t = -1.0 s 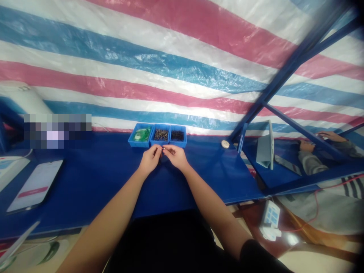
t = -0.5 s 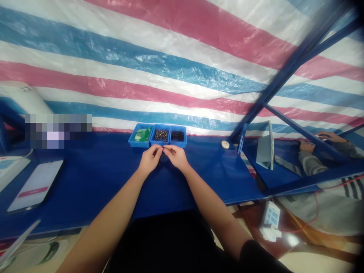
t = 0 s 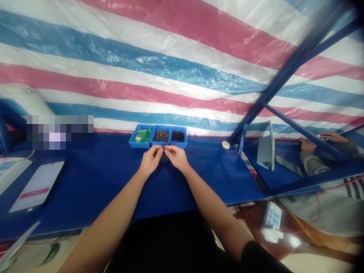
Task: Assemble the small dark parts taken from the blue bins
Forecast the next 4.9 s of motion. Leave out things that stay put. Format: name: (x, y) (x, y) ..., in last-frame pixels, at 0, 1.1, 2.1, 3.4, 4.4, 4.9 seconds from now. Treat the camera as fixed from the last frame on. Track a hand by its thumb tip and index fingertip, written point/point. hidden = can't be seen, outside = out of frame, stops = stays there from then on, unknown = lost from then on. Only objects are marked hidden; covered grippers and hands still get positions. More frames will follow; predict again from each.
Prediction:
right hand: (165, 151)/(164, 147) (165, 151)/(164, 147) (165, 151)/(164, 147) (162, 158)/(161, 155) (166, 151)/(163, 149) (164, 152)/(164, 148)

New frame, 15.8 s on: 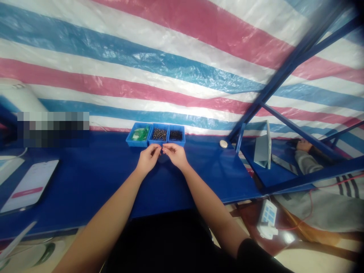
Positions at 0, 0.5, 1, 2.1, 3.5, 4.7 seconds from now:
small dark part assembly: (162, 147) (161, 147) (161, 148) (145, 146) (152, 148) (162, 147)
left hand: (160, 150)/(161, 150) (161, 150)/(162, 149) (160, 150)/(161, 149) (147, 146)/(149, 146) (156, 151)/(156, 151) (161, 149)/(161, 150)

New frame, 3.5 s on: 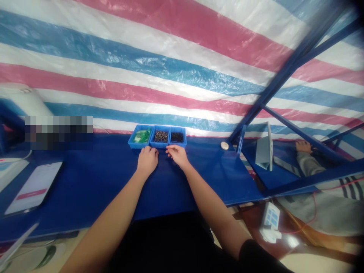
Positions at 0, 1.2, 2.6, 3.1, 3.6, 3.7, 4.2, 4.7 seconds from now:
small dark part assembly: (154, 150) (163, 149) stops

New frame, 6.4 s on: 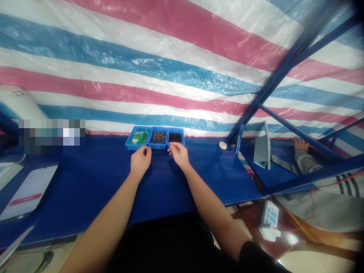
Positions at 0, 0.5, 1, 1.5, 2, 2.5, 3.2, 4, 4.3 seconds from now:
small dark part assembly: (147, 150) (147, 151) (150, 151) (162, 151) stops
left hand: (150, 149)/(151, 151) (150, 150)/(151, 153) (154, 151)/(155, 153) (164, 155)/(163, 152) (159, 152)/(160, 155) (160, 153)/(161, 152) stops
right hand: (171, 145)/(170, 144) (153, 164)/(153, 161) (163, 156)/(161, 153) (164, 150)/(164, 150) stops

